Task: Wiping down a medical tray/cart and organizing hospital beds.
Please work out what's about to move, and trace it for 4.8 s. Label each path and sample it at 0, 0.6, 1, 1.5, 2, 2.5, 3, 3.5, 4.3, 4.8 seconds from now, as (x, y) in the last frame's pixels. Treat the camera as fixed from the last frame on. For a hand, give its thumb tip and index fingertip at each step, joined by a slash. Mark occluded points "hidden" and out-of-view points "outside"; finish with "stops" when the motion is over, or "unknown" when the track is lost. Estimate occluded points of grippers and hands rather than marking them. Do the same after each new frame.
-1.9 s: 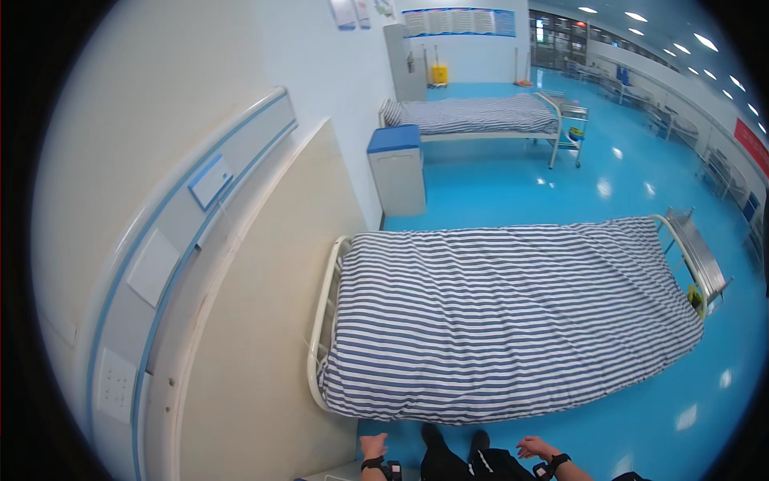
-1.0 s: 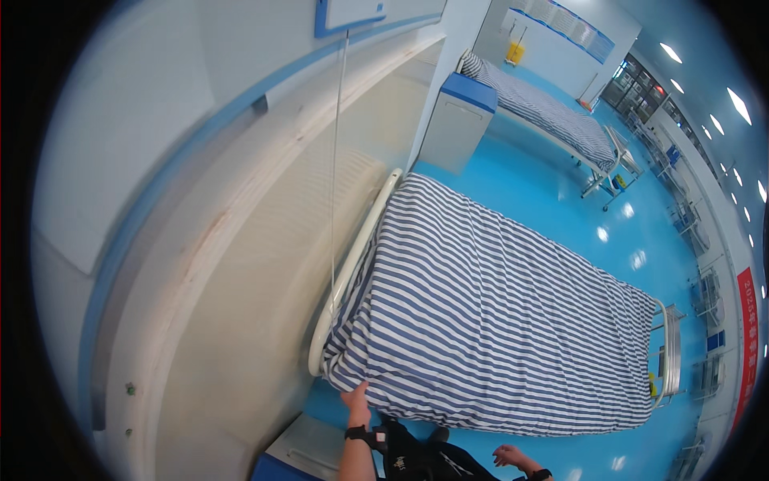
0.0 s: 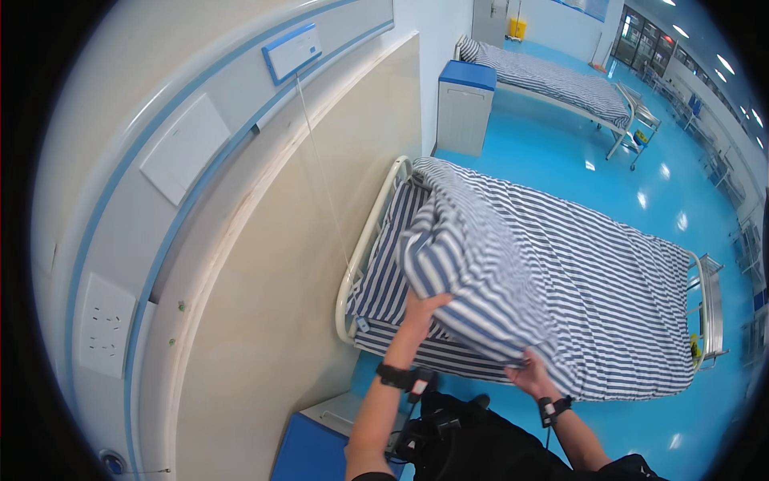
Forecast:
blue and white striped quilt: (559, 283) (534, 288) (535, 308) (553, 315) (547, 312) (532, 317) (528, 315) (527, 319) (568, 297) (568, 297)
left hand: (449, 297)/(436, 270) (383, 363)/(370, 357) (435, 404)/(418, 408) (476, 381)/(471, 386) (492, 380)/(487, 368) (478, 391)/(474, 391) (408, 361)/(412, 360) (415, 378)/(404, 383) (457, 383)/(451, 379) (529, 391)/(525, 388)
right hand: (527, 347)/(517, 349) (499, 395)/(506, 387) (530, 404)/(540, 403) (560, 392)/(551, 396) (594, 377)/(581, 373) (559, 388)/(549, 397) (557, 385)/(543, 395) (549, 390)/(538, 401) (549, 457)/(543, 460) (574, 459)/(567, 463)

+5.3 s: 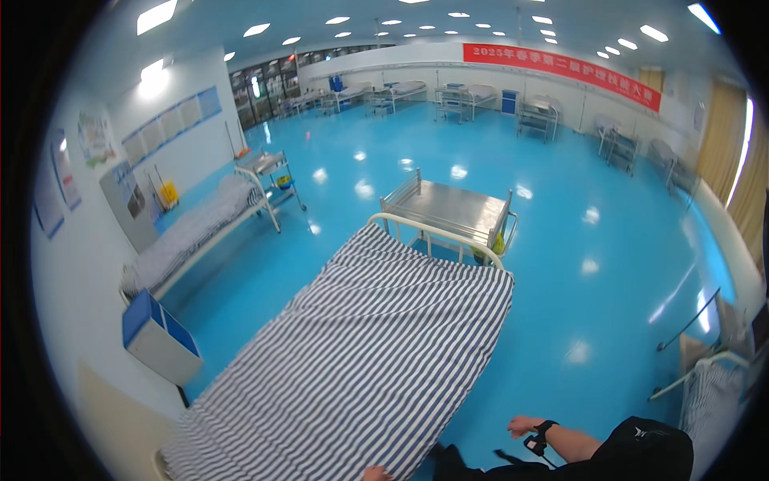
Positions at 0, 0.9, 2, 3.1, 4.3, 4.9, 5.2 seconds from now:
left hand: (380, 468)/(381, 470) (415, 472)/(426, 472) (432, 454)/(445, 458) outside outside outside outside
right hand: (507, 426)/(509, 431) (526, 325)/(530, 318) (531, 346)/(517, 341) (396, 434)/(403, 437) outside unknown

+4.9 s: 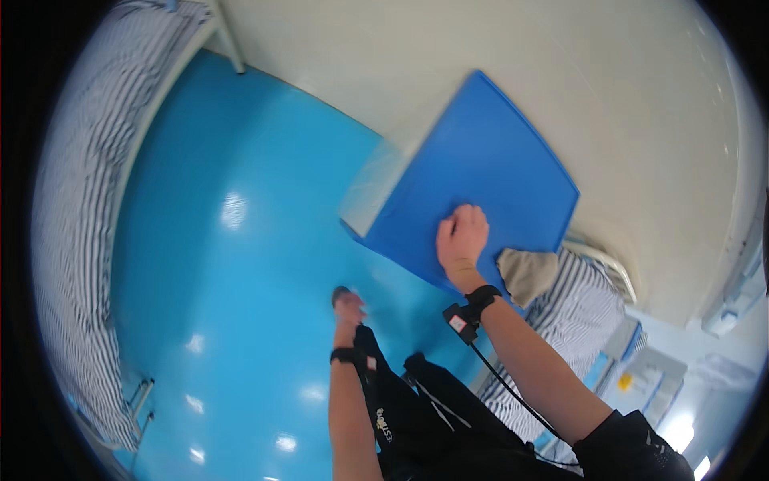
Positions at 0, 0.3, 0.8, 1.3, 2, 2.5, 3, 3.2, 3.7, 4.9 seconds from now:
beige cleaning cloth: (526, 274) (526, 274) (526, 274) (526, 274) (527, 281) (485, 370) outside outside outside outside
left hand: (359, 299)/(360, 297) (383, 236)/(383, 229) (397, 265)/(400, 263) (349, 350)/(354, 349) (358, 394)/(361, 388) (333, 416)/(332, 408) outside outside outside outside
right hand: (452, 216)/(456, 216) (475, 221)/(479, 221) (484, 218)/(488, 218) (473, 204)/(477, 206) (520, 273)/(526, 235) (470, 319)/(455, 312) outside outside outside outside

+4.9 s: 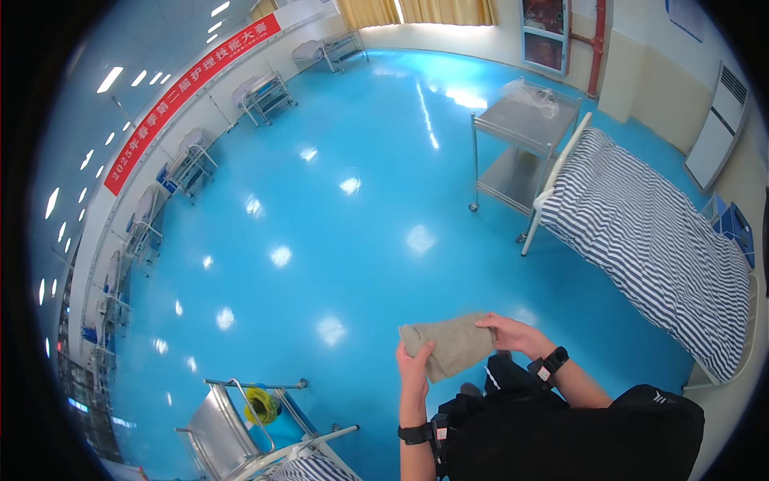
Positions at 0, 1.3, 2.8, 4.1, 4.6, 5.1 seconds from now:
beige cleaning cloth: (448, 344) (334, 210) (279, 179) (208, 226) (196, 263) (188, 289)
left hand: (432, 339)/(423, 328) (335, 269)/(323, 272) (283, 195)/(286, 200) (213, 233)/(211, 236) (200, 279)/(200, 285) (195, 297)/(195, 303)
right hand: (478, 321)/(472, 317) (348, 226)/(342, 227) (290, 188)/(283, 191) (230, 231)/(228, 234) (201, 264)/(204, 263) (195, 297)/(199, 296)

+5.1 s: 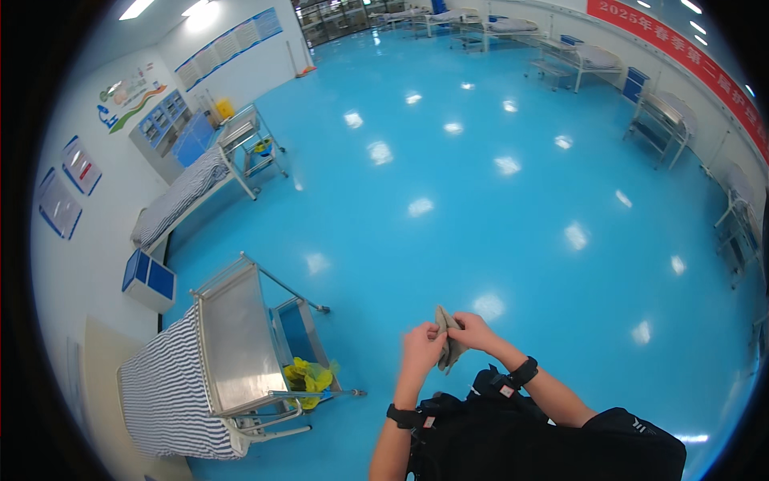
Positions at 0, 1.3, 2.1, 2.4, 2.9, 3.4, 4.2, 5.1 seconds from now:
beige cleaning cloth: (448, 338) (380, 241) (310, 238) (300, 226) (275, 228) (252, 250) (255, 288) (255, 290)
left hand: (444, 331)/(435, 326) (364, 237)/(360, 232) (302, 239)/(292, 243) (304, 226)/(289, 227) (272, 231)/(270, 234) (246, 253)/(251, 251) (271, 341)/(269, 339) (308, 349)/(309, 348)
right hand: (448, 327)/(453, 325) (384, 227)/(376, 226) (312, 228)/(308, 232) (307, 220)/(301, 225) (277, 224)/(269, 222) (250, 244)/(245, 246) (258, 286)/(249, 285) (253, 290)/(246, 289)

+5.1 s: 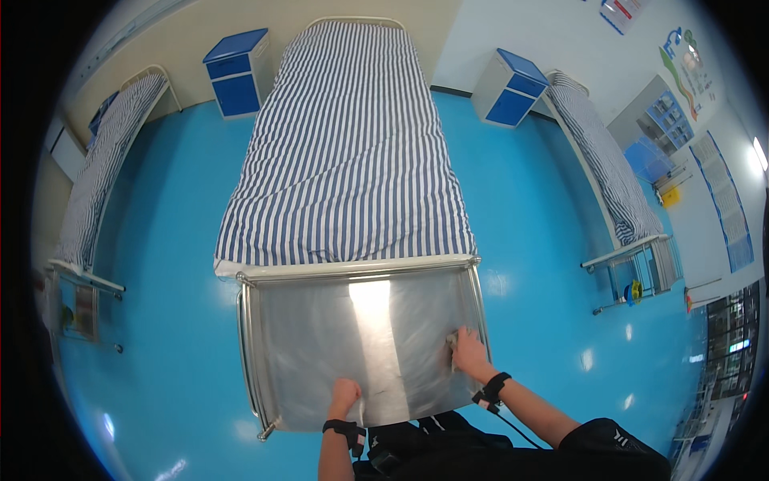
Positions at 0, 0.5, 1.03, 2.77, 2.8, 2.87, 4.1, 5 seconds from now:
beige cleaning cloth: (453, 350) (454, 290) (455, 291) (459, 336) (458, 330) (456, 320) (445, 347) (444, 359)
left hand: (357, 392)/(357, 394) (367, 393)/(368, 397) (369, 383)/(371, 388) (362, 376)/(366, 382) (364, 376)/(366, 383) stops
right hand: (455, 345)/(462, 331) (452, 282)/(460, 267) (454, 284)/(460, 268) (461, 328)/(466, 317) (460, 322)/(465, 311) (459, 316)/(462, 302) (445, 346)/(449, 329) (442, 355)/(447, 341)

